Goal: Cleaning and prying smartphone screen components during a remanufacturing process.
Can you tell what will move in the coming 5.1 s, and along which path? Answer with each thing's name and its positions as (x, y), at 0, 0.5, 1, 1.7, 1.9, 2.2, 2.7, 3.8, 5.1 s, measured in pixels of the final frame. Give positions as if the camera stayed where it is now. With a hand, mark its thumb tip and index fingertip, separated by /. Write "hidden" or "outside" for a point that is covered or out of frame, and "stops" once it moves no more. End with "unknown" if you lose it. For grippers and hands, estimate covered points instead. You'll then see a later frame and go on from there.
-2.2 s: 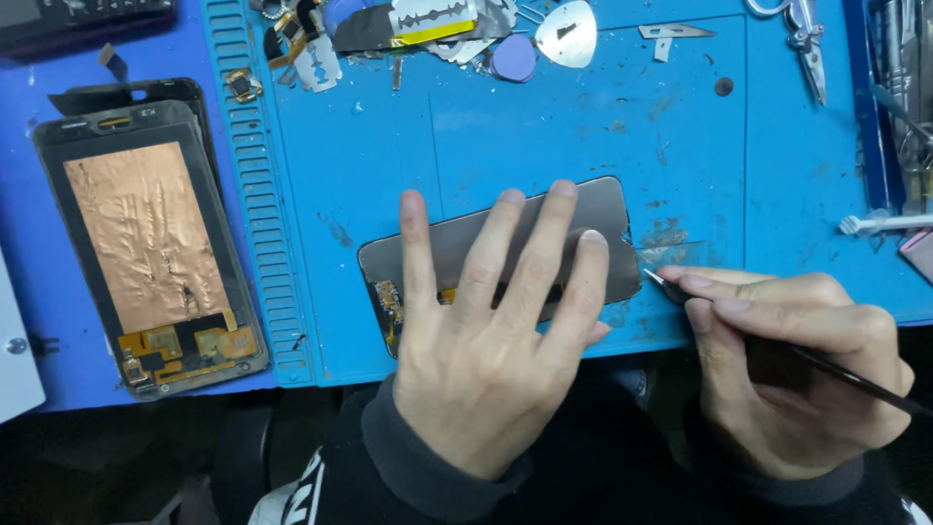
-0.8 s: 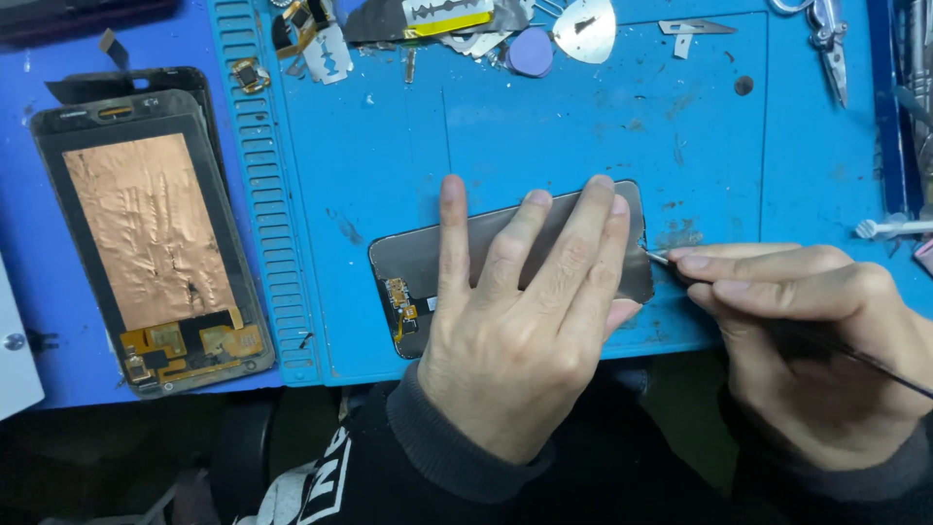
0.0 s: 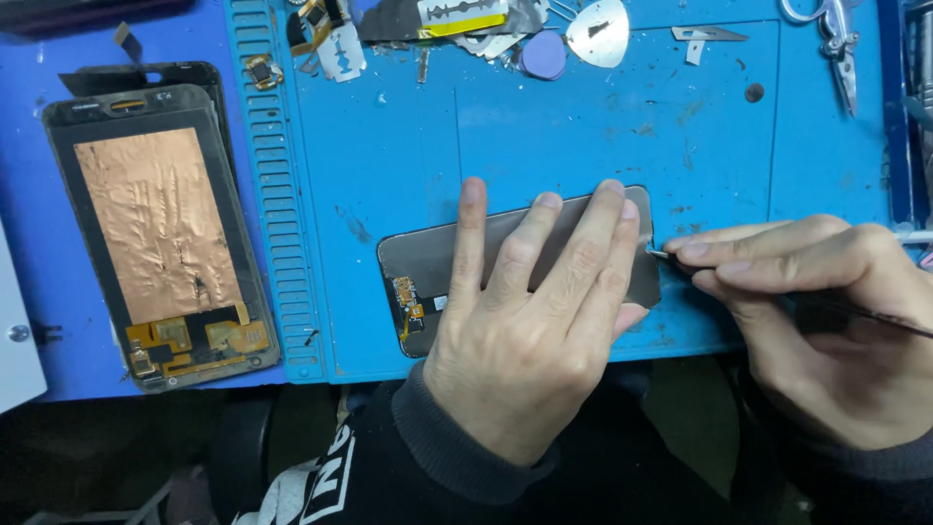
black precision tweezers: (811, 298) (807, 315) (807, 291) (810, 294) (813, 287) (817, 291) (819, 288) (819, 290) (833, 322)
left hand: (638, 304)/(630, 210) (640, 305)/(633, 209) (641, 307)/(631, 209) (637, 301)/(635, 207) (638, 306)/(637, 209) (639, 306)/(639, 209) (640, 309)/(639, 211) (639, 311)/(642, 216) (663, 322)/(650, 235)
right hand: (715, 298)/(760, 278) (698, 279)/(772, 260) (712, 259)/(761, 255) (708, 263)/(742, 258) (704, 266)/(743, 259) (710, 264)/(739, 264) (711, 260)/(741, 254) (711, 259)/(762, 249) (707, 290)/(767, 278)

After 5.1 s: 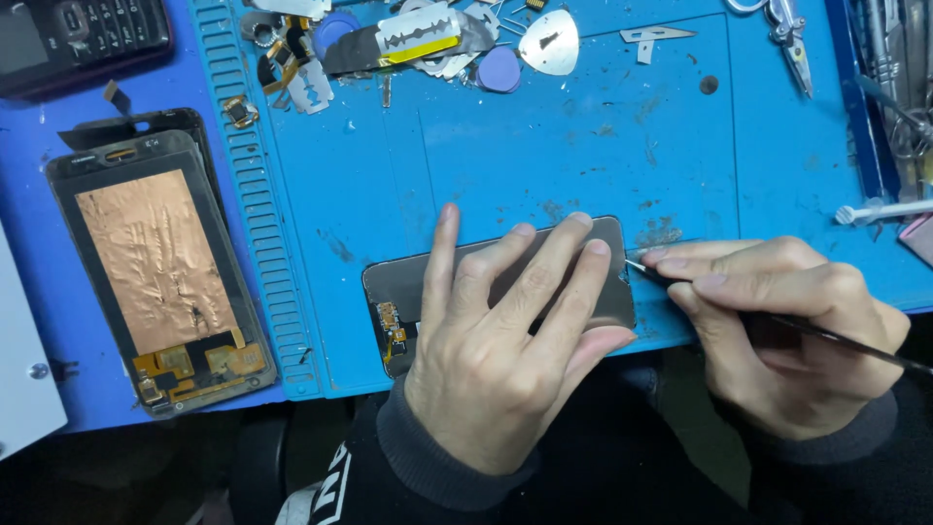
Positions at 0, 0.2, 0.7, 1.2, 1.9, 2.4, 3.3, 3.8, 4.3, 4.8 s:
gray smartphone screen panel: (499, 296) (495, 298) (492, 298) (493, 299) (491, 304) (490, 304) (489, 316) (477, 320) stops
black precision tweezers: (787, 321) (772, 311) (767, 318) (763, 275) (771, 276) (763, 265) (761, 254) (749, 239) (727, 246) (726, 241)
left hand: (627, 330)/(603, 247) (625, 330)/(605, 250) (614, 323)/(604, 249) (616, 328)/(602, 250) (614, 336)/(598, 252) (611, 338)/(599, 257) (576, 285)/(572, 293) (561, 278)/(560, 297) (553, 291)/(556, 296) (553, 295)/(555, 302)
right hand: (669, 296)/(721, 281) (660, 284)/(713, 277) (648, 279)/(702, 277) (656, 263)/(709, 255) (670, 263)/(719, 254) (661, 254)/(713, 242) (670, 269)/(698, 247) (690, 260)/(695, 234) (671, 270)/(648, 257) (662, 264)/(653, 252)

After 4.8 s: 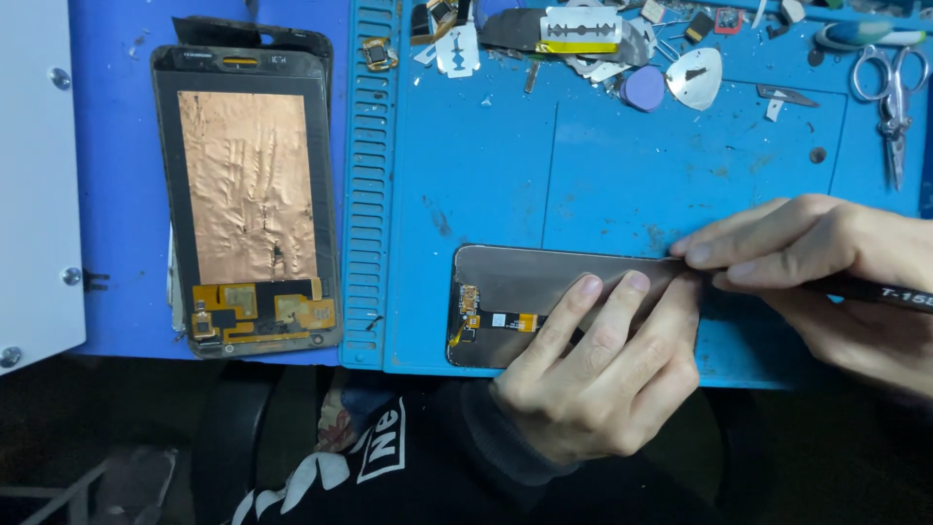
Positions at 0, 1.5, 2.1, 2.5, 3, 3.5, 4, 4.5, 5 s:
black precision tweezers: (831, 284) (801, 275) (816, 261) (801, 266) (811, 276) (795, 271) (796, 273) (806, 261) (815, 268)
right hand: (749, 295)/(755, 281) (728, 296)/(725, 280) (734, 270)/(765, 234) (706, 279)/(729, 253) (724, 291)/(731, 273) (713, 289)/(726, 267) (717, 292)/(720, 268) (712, 286)/(728, 262) (730, 290)/(736, 269)

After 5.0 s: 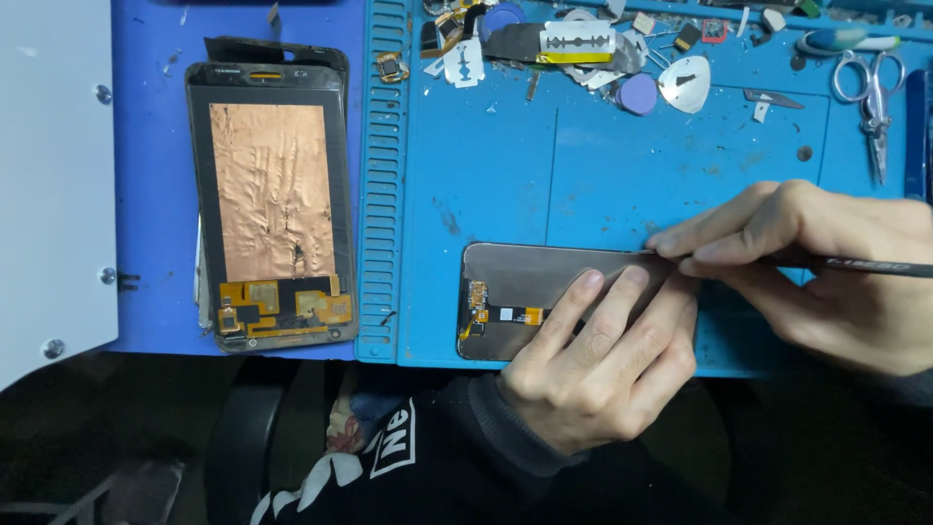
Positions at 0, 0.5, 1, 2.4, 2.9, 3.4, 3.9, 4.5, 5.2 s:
gray smartphone screen panel: (579, 306) (577, 311) (576, 312) (578, 315) (571, 316) (571, 315) (593, 315) (650, 313) (645, 325)
black precision tweezers: (802, 261) (814, 272) (813, 267) (801, 259) (692, 269) (724, 250) (832, 277) (845, 277) (829, 290)
left hand: (673, 310)/(682, 299) (677, 308)/(681, 302) (677, 305)/(683, 304) (672, 313)/(677, 308) (661, 328)/(664, 322) (660, 330)/(662, 316) (693, 346)/(707, 303) (735, 358)/(757, 309) (672, 320)/(691, 324)
right hand: (722, 285)/(727, 263) (741, 293)/(743, 283) (742, 277)/(757, 268) (708, 285)/(729, 276) (647, 287)/(652, 281) (654, 277)/(654, 271) (759, 283)/(769, 264) (752, 285)/(769, 261) (750, 296)/(762, 286)

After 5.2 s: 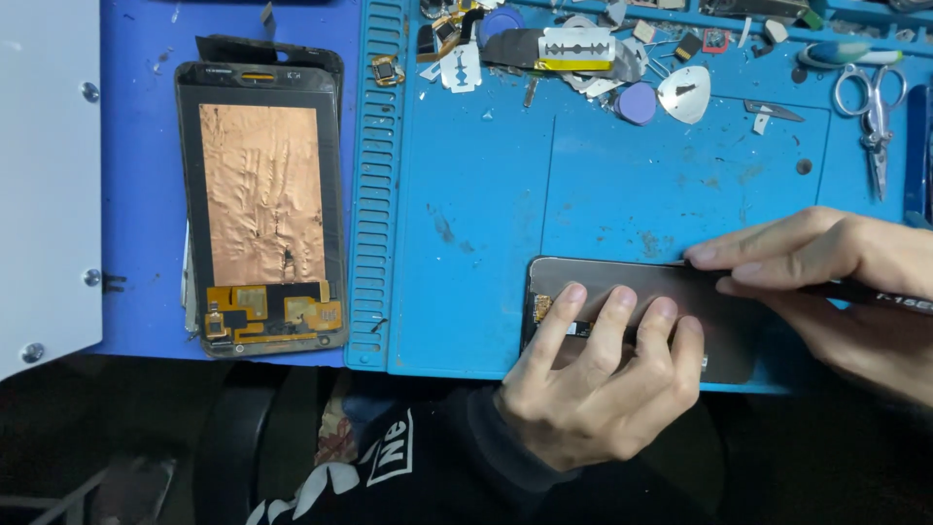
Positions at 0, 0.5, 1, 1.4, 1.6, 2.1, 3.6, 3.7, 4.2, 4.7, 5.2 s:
black precision tweezers: (825, 287) (830, 298) (847, 270) (850, 274) (834, 271) (810, 265) (778, 253) (752, 255) (789, 246) (740, 252) (759, 238)
left hand: (669, 316)/(687, 320) (679, 319)/(681, 326) (676, 319)/(681, 327) (677, 321)/(682, 331) (675, 319)/(680, 330) (676, 319)/(680, 327) (671, 321)/(674, 323) (672, 323)/(675, 324) (668, 346)/(675, 313) stops
right hand: (746, 294)/(758, 284) (756, 297)/(767, 293) (778, 275)/(797, 256) (775, 279)/(788, 273) (754, 283)/(777, 263) (719, 290)/(743, 272) (686, 279)/(710, 263) (680, 279)/(702, 266) (709, 266)/(738, 252) (665, 274)/(685, 261) (671, 270)/(693, 255)

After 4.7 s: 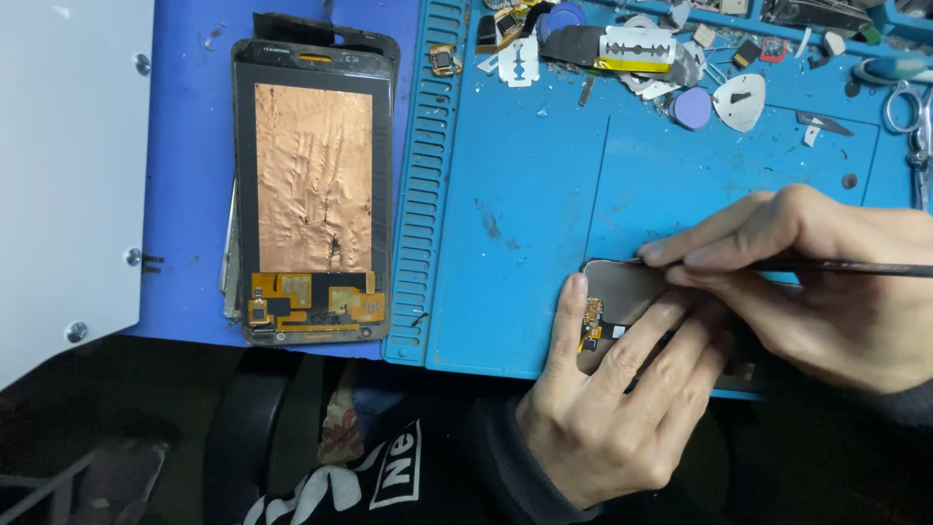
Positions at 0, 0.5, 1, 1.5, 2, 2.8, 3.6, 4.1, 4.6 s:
black precision tweezers: (787, 265) (807, 252) (802, 257) (795, 273) (796, 270) (805, 261) (817, 266) (799, 259) (777, 264)
right hand: (704, 283)/(728, 272) (709, 280)/(736, 266) (709, 276)/(739, 269) (709, 285)/(732, 276) (721, 288)/(740, 280) (727, 284)/(749, 273) (727, 287)/(745, 276) (695, 282)/(720, 273) (686, 282)/(691, 274)

